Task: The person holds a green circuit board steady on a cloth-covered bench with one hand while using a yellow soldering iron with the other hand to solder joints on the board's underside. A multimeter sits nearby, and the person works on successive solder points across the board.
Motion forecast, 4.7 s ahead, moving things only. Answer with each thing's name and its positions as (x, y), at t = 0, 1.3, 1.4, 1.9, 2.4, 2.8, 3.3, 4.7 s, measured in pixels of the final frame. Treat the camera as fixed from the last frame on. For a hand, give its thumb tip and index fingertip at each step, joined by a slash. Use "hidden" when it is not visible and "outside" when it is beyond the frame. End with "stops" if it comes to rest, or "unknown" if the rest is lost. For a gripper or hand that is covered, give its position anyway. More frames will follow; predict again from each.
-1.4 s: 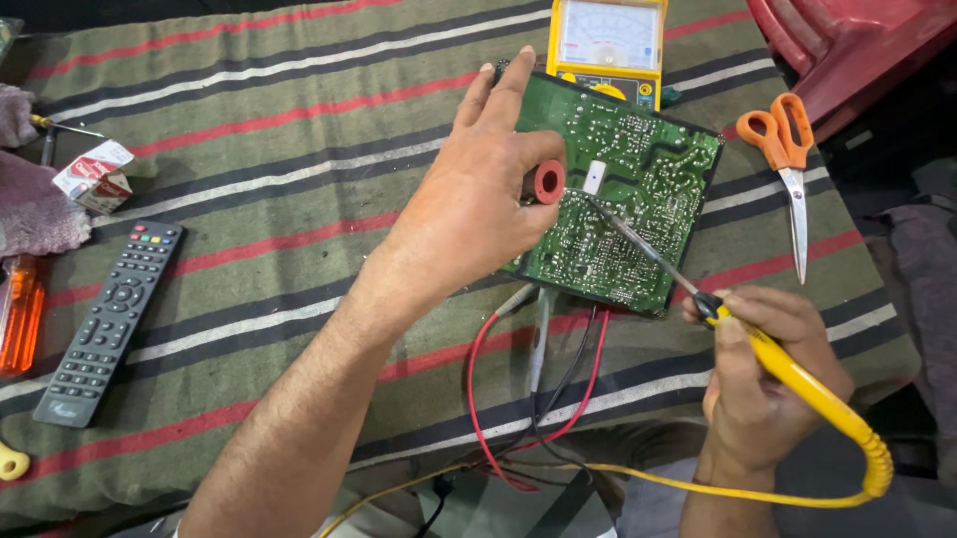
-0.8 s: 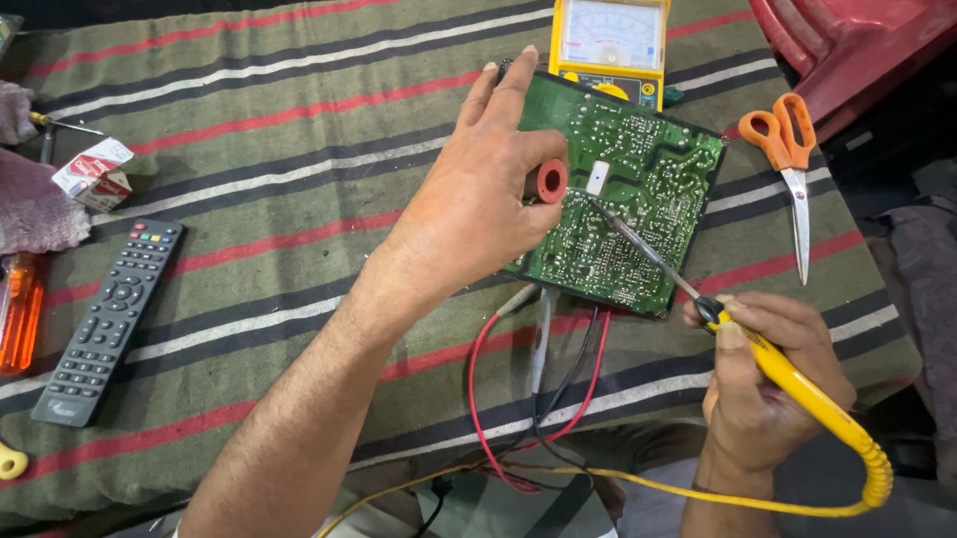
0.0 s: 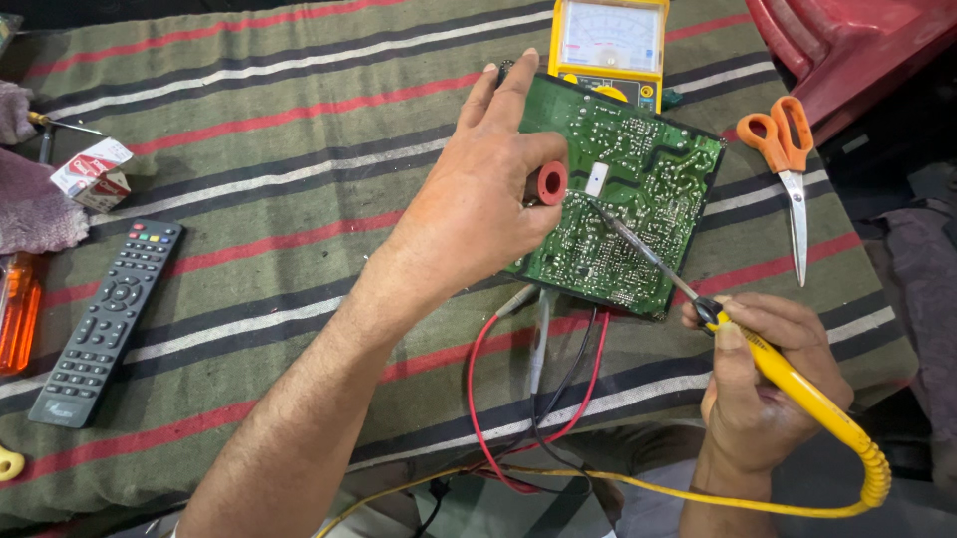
yellow soldering iron: (746, 339) (746, 333) (746, 333) (752, 334) (752, 335) (747, 332) (771, 337) (734, 344)
right hand: (726, 325)/(727, 319) (728, 320)/(730, 314) (727, 320)/(730, 314) (738, 321)/(733, 312) (739, 319)/(735, 315) (735, 316)/(731, 308) (775, 321)/(768, 313) (724, 331)/(734, 320)

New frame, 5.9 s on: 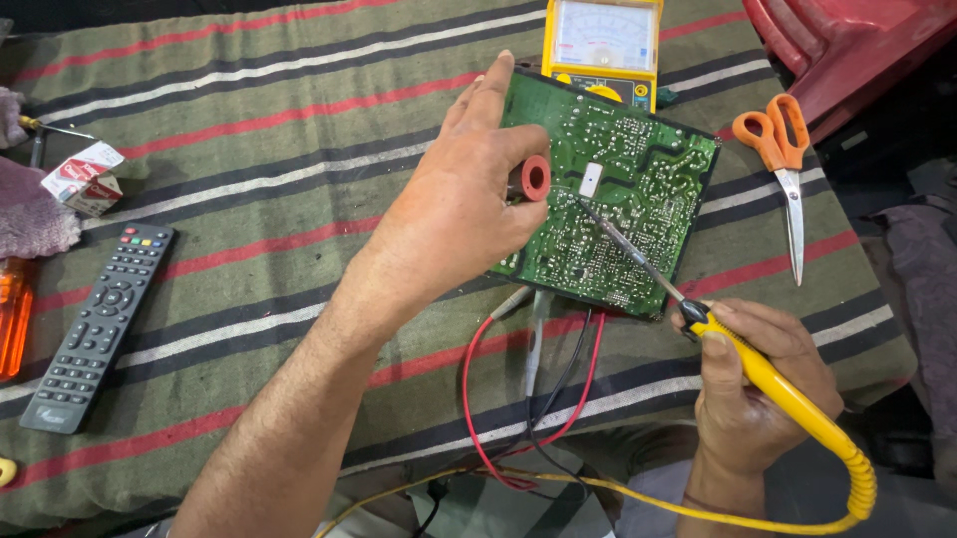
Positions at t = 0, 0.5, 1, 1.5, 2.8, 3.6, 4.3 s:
yellow soldering iron: (727, 342) (727, 341) (756, 342) (741, 338) (721, 352) stops
red solder wire spool: (532, 178) (532, 177) (540, 181) (548, 189) (557, 193) stops
left hand: (537, 195)/(546, 153) (534, 195)/(543, 155) (538, 204)/(546, 171) (546, 201)/(551, 179) (555, 202)/(559, 183) stops
right hand: (707, 326)/(726, 317) (706, 323)/(725, 314) (756, 329)/(753, 320) (740, 323)/(737, 314) (707, 329)/(720, 323) stops

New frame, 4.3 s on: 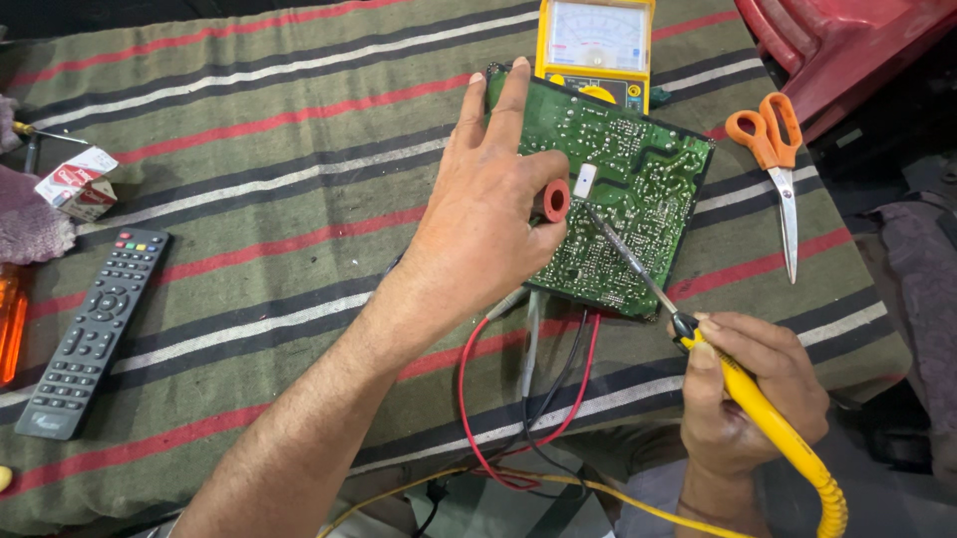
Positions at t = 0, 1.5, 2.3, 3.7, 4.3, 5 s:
yellow soldering iron: (713, 359) (718, 356) (718, 355) (741, 358) (783, 333) (791, 344)
red solder wire spool: (555, 200) (550, 186) (549, 185) (517, 158) (446, 127) (408, 115)
left hand: (550, 210)/(554, 192) (551, 200)/(554, 175) (547, 201)/(553, 174) (519, 178)/(504, 162) (465, 144)/(453, 128) (446, 134)/(403, 135)
right hand: (704, 338)/(712, 328) (708, 333)/(719, 327) (707, 333)/(716, 327) (736, 341)/(734, 331) (770, 337)/(807, 322) (805, 349)/(795, 326)

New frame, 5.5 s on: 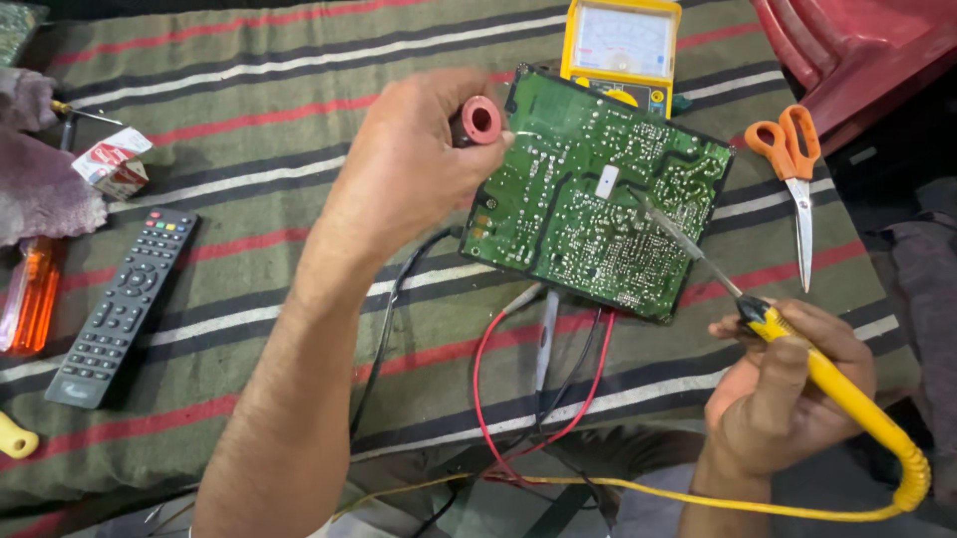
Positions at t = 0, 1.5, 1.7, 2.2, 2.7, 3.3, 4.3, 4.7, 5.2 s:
yellow soldering iron: (783, 338) (779, 341) (805, 343) (812, 344) (785, 350) (795, 345) (903, 348) (853, 348) (842, 345)
red solder wire spool: (478, 121) (343, 13) (378, 29) (717, 380) hidden hidden (611, 279) (609, 272) (621, 280)
left hand: (499, 145)/(476, 146) outside outside/(434, 1) (722, 380)/(732, 348) (731, 385)/(747, 356) (726, 382)/(750, 366) (628, 277)/(633, 259) (626, 266)/(623, 253) (633, 267)/(623, 259)
right hand: (794, 339)/(795, 323) (785, 341)/(787, 335) (815, 342)/(826, 336) (790, 340)/(791, 344) (759, 347)/(768, 344) (773, 354)/(777, 351) (939, 367)/outside (892, 359)/(924, 356) (874, 348)/(907, 354)

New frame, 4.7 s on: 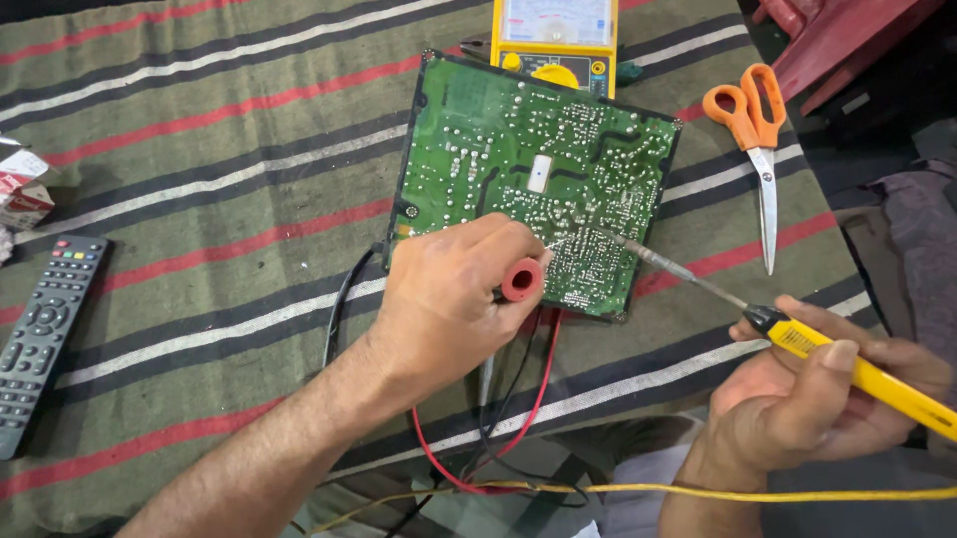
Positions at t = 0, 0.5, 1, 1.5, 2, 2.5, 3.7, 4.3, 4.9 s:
yellow soldering iron: (800, 339) (786, 337) (780, 337) (775, 337) (772, 340) (774, 342) (769, 352) (761, 364) (760, 363)
red solder wire spool: (520, 281) (535, 289) (538, 289) (540, 288) (541, 288) (543, 288) (534, 300) stops
left hand: (540, 273)/(533, 260) (549, 272)/(534, 267) (549, 270)/(527, 271) (544, 282)/(532, 267) (547, 279)/(532, 267) (549, 278)/(534, 266) (538, 290)/(526, 278) (534, 295)/(525, 278) (534, 299)/(525, 279)
right hand: (837, 352)/(873, 346) (817, 342)/(855, 345) (806, 340)/(845, 340) (802, 349)/(848, 348) (799, 347)/(843, 349) (807, 346)/(840, 348) (805, 360)/(830, 362) (793, 370)/(834, 378) (798, 370)/(832, 378)

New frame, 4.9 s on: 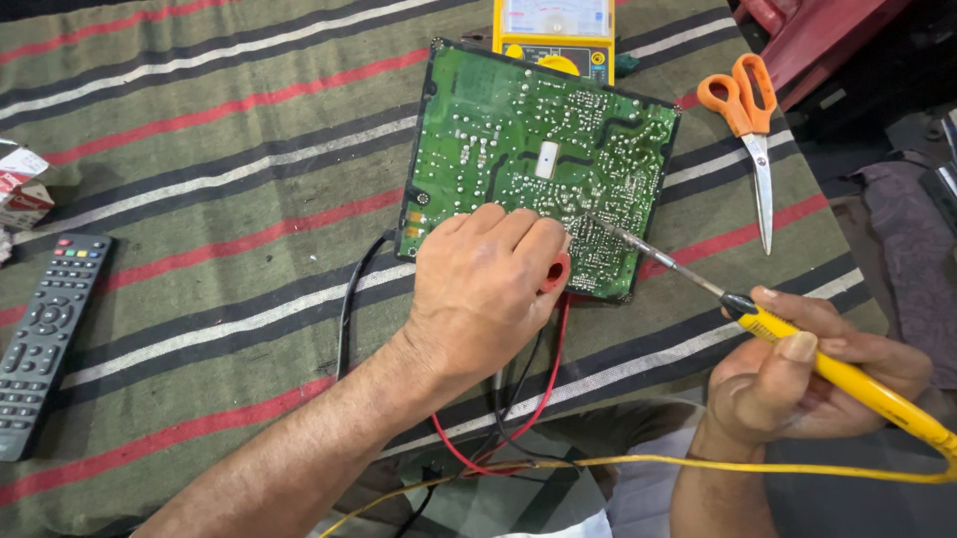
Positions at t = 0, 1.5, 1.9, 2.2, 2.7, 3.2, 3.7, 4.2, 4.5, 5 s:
yellow soldering iron: (773, 329) (767, 333) (752, 348) (754, 347) (754, 348) (764, 345) (797, 351) (841, 348) stops
red solder wire spool: (555, 273) (555, 273) (554, 273) (556, 273) (554, 274) (555, 273) (554, 276) (519, 248) (459, 210) (471, 222)
left hand: (554, 273)/(547, 252) (555, 268)/(542, 256) (551, 276)/(544, 258) (554, 273)/(545, 258) (554, 272)/(543, 258) (558, 263)/(548, 254) (559, 264)/(545, 258) (534, 230)/(524, 224) (490, 173)/(467, 185) (502, 182)/(480, 186)
right hand: (811, 332)/(843, 340) (806, 335)/(841, 345) (772, 356)/(819, 361) (780, 356)/(822, 366) (775, 353)/(820, 360) (798, 350)/(831, 354) (840, 361)/(867, 356) (910, 355)/(892, 333) (900, 360)/(877, 341) (904, 353)/(846, 343)

